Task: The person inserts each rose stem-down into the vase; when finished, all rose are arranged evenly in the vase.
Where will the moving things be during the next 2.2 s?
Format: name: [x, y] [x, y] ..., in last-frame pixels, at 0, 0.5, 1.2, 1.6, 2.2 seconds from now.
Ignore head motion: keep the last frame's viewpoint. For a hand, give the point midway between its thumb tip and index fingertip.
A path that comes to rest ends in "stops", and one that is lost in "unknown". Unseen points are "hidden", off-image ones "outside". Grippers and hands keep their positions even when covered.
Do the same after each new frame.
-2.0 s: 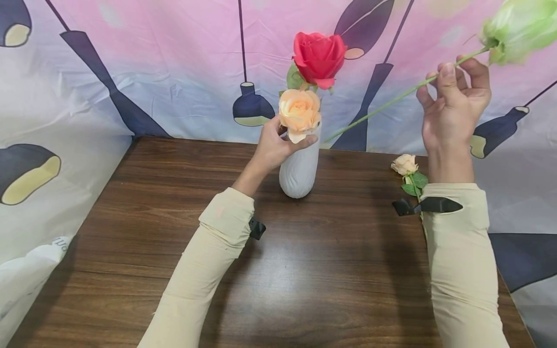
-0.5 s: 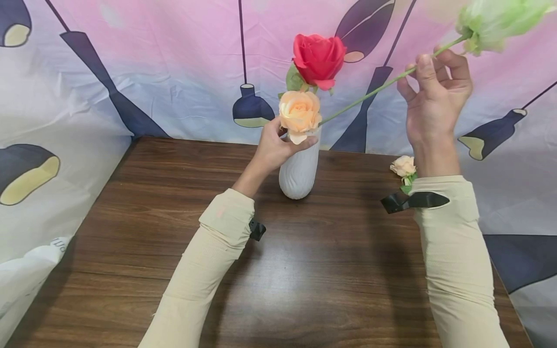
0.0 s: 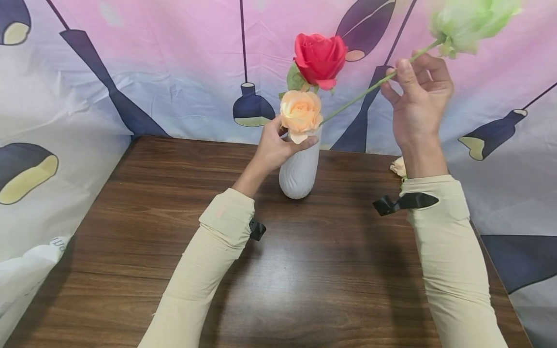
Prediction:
pale green rose: hidden [436, 28] [414, 34] [407, 40] [372, 56]

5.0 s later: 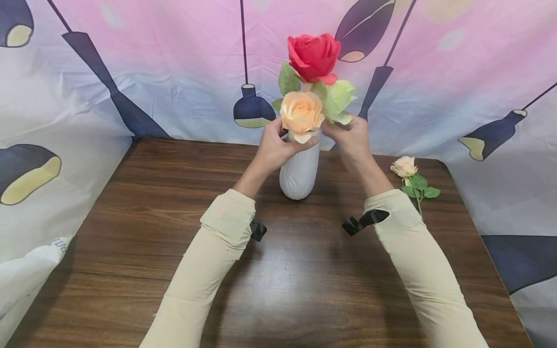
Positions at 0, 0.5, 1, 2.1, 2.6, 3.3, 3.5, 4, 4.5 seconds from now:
peach rose with leafy stem: [407, 178] [407, 178] [407, 178] [407, 178] [407, 178] [410, 179] [410, 180] [416, 174] [421, 151]
right hand: [316, 117] [319, 124] [339, 148] [417, 195] [414, 202] [410, 204] [410, 204] [404, 196] [400, 177]

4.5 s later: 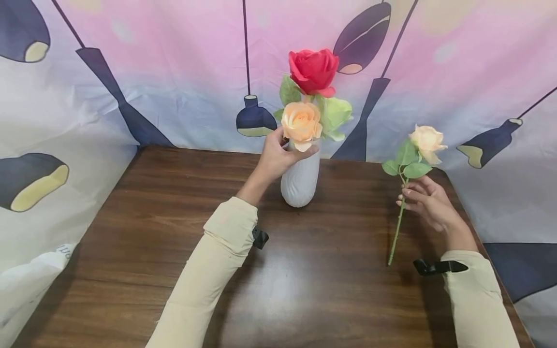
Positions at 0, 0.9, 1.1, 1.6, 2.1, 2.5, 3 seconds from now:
peach rose with leafy stem: [416, 159] [475, 93] [491, 85] [524, 80] [509, 80] [468, 78] [393, 91]
right hand: [399, 184] [416, 113] [427, 98] [463, 73] [441, 74] [394, 82] [338, 100]

